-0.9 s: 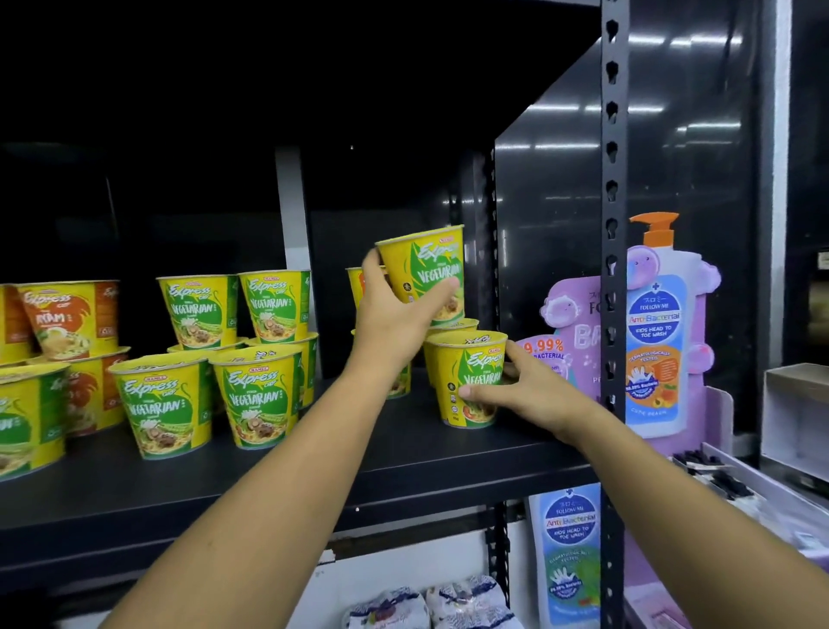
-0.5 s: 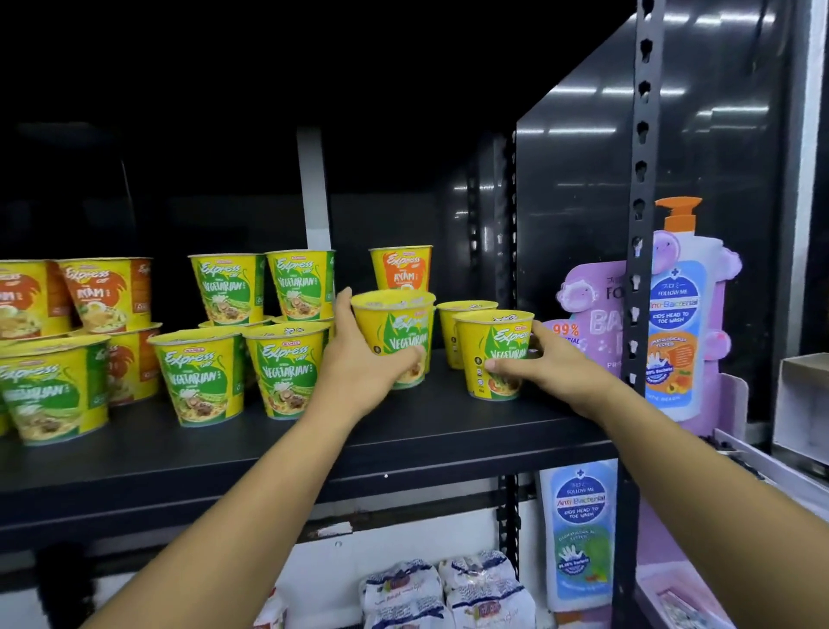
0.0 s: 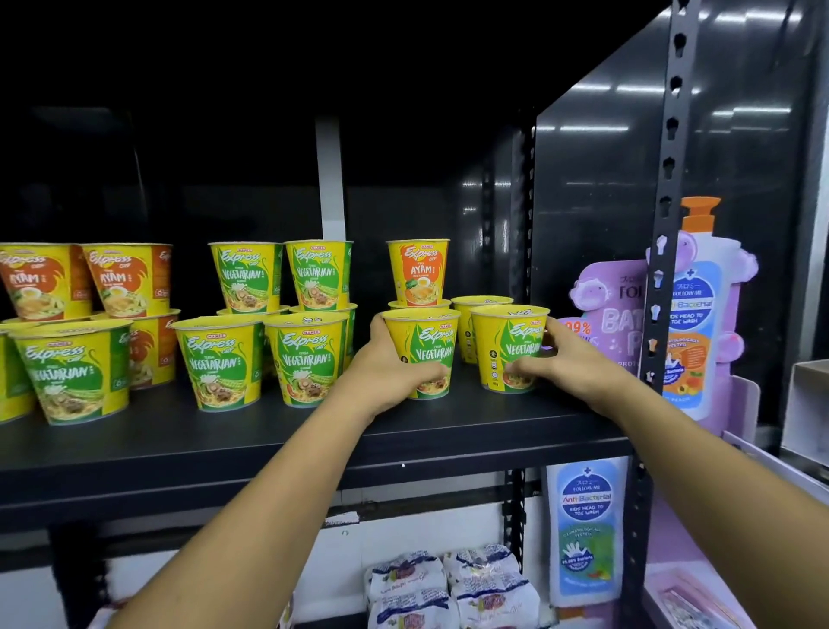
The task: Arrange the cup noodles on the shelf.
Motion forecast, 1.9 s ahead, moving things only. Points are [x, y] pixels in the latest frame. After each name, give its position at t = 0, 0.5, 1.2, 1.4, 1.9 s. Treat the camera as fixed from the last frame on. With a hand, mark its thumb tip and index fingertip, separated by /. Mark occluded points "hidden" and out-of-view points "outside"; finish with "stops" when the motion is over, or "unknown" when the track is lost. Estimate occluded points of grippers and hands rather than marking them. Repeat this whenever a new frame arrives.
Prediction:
left hand: [447, 368]/[398, 321] [451, 372]/[410, 332] stops
right hand: [506, 367]/[511, 329] [502, 376]/[508, 334] [502, 380]/[519, 338] [501, 378]/[517, 339] [500, 370]/[528, 344]

